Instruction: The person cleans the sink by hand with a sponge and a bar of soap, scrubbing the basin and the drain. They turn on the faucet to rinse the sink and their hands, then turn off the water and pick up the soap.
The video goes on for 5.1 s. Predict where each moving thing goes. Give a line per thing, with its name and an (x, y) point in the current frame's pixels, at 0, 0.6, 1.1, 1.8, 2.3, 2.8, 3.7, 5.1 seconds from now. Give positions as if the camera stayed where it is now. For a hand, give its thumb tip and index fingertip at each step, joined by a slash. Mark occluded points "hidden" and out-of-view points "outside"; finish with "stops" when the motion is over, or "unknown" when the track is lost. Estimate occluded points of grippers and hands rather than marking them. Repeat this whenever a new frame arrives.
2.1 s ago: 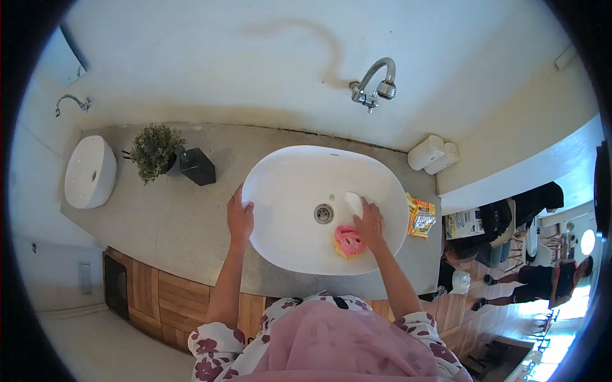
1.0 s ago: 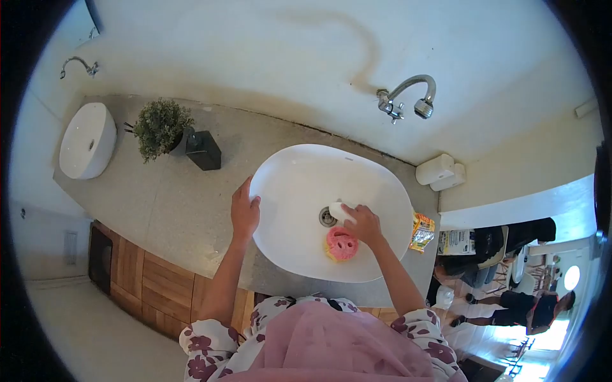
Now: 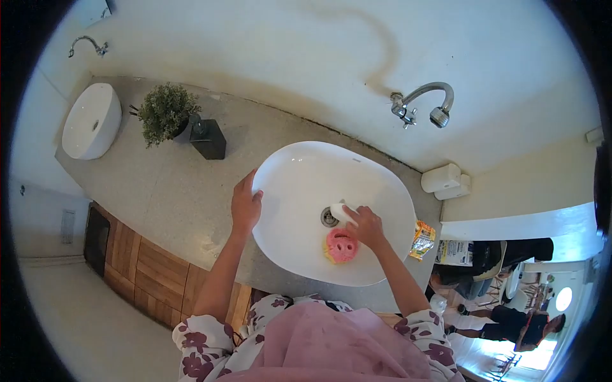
white bar of soap: (343, 213) (337, 208) (345, 213) (340, 214) (348, 213) (341, 212) (343, 214) (333, 226)
right hand: (348, 223)/(344, 207) (344, 219)/(342, 201) (351, 223)/(346, 208) (344, 224)/(342, 207) (353, 223)/(349, 207) (346, 222)/(344, 206) (348, 222)/(346, 206) (340, 232)/(335, 218)

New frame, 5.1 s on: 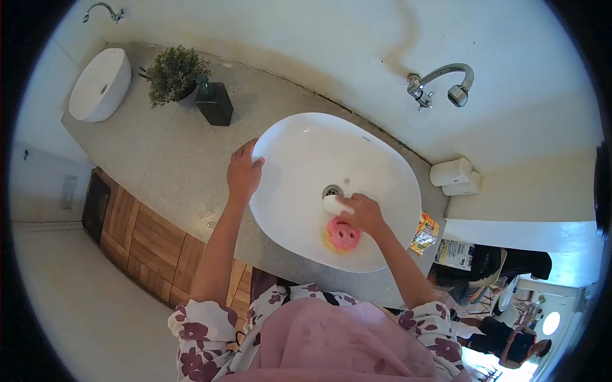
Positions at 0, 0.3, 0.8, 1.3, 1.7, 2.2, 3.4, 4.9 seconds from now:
white bar of soap: (336, 205) (340, 206) (343, 207) (338, 207) (335, 203) (356, 196) (350, 193) (349, 191)
right hand: (342, 213)/(338, 197) (347, 214)/(343, 197) (351, 216)/(345, 202) (346, 213)/(341, 197) (337, 214)/(339, 198) (351, 206)/(361, 192) (355, 208)/(348, 189) (358, 198)/(345, 185)

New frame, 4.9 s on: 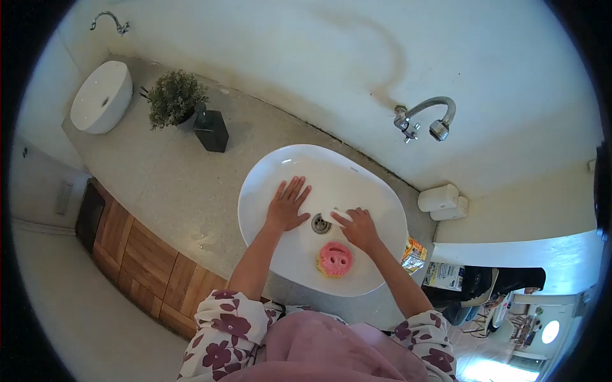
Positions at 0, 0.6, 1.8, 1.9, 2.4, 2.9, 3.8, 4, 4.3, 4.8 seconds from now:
white bar of soap: (337, 219) (337, 218) (334, 219) (334, 219) (339, 220) (332, 219) (323, 225) (335, 220) (334, 221) (327, 224)
right hand: (345, 226)/(333, 213) (344, 229)/(332, 215) (336, 234)/(329, 215) (339, 232)/(330, 215) (345, 231)/(334, 218) (336, 231)/(329, 214) (322, 236)/(324, 218) (328, 229)/(336, 213) (329, 232)/(335, 215) (323, 233)/(328, 215)

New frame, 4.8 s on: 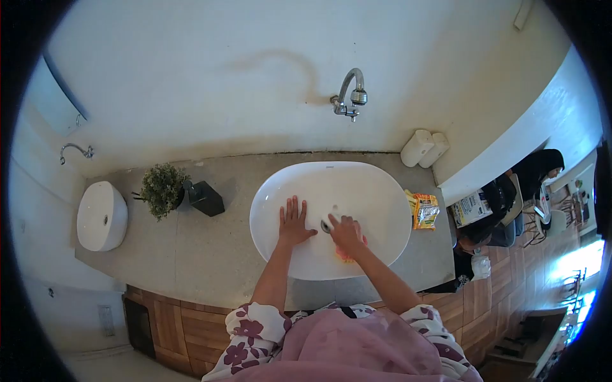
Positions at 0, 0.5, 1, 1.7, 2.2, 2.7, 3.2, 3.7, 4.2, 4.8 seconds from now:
white bar of soap: (333, 222) (337, 218) (334, 218) (333, 219) (332, 219) (365, 217) (366, 227) stops
pink and yellow smiley sponge: (347, 250) (347, 250) (347, 250) (347, 250) (347, 250) (347, 250) (328, 234) (315, 211) (320, 245) (292, 240)
right hand: (334, 231)/(330, 215) (338, 229)/(334, 213) (335, 229)/(333, 213) (333, 230)/(331, 215) (333, 228)/(328, 212) (361, 226)/(363, 209) (329, 248)/(321, 234) (317, 220)/(313, 207) (326, 258)/(317, 245) (293, 247)/(292, 236)

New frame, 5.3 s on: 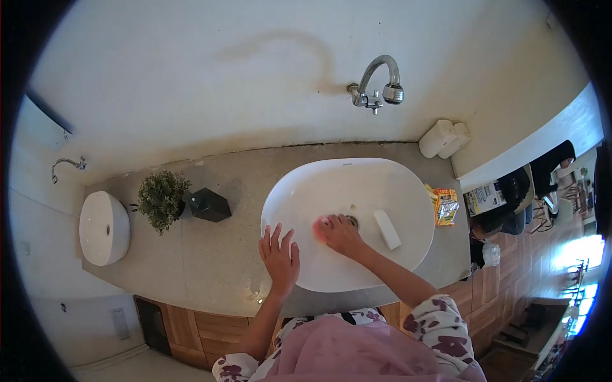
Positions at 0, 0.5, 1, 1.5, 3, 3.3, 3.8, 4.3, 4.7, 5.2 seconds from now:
pink and yellow smiley sponge: (325, 229) (313, 178) (340, 278) (286, 207) (366, 264) (319, 239) (287, 191) (349, 276) (321, 190) (342, 270)
left hand: (293, 245)/(292, 232) (289, 241)/(278, 226) (277, 248)/(263, 228) (272, 247)/(259, 230) (280, 253)/(279, 229) (282, 250)/(264, 224) (265, 244)/(254, 234) (280, 251)/(259, 231) stops
right hand: (325, 232)/(320, 224) (310, 185)/(317, 170) (344, 284)/(333, 269) (295, 205)/(300, 189) (363, 269)/(362, 255) (315, 247)/(317, 230) (286, 198)/(293, 179) (352, 283)/(342, 267) (327, 192)/(321, 183) (341, 272)/(342, 262)

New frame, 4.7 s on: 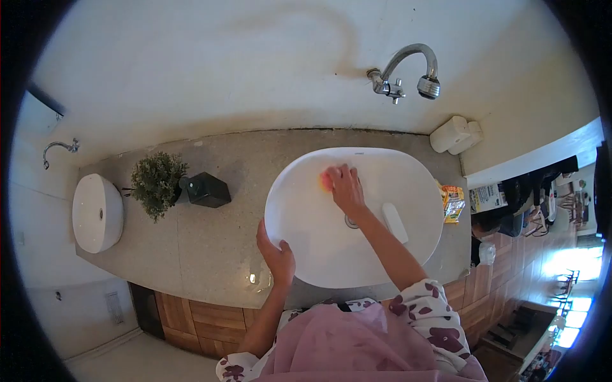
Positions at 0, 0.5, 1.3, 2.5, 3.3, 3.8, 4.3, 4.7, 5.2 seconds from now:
pink and yellow smiley sponge: (330, 180) (348, 264) (363, 243) stops
left hand: (282, 244)/(262, 222) (281, 244)/(262, 221) (354, 186)/(358, 178) (367, 163)/(374, 159) (339, 195)/(340, 189) (347, 221)/(343, 205) (344, 227)/(337, 210) (323, 231)/(321, 217) (312, 229)/(313, 216)
right hand: (337, 182)/(331, 172) (348, 268)/(349, 257) (404, 88)/(399, 91) (393, 92)/(393, 82) (349, 147)/(346, 154) (344, 149)/(337, 151) (339, 146)/(326, 152) (360, 164)/(351, 165) (360, 179)/(350, 177)

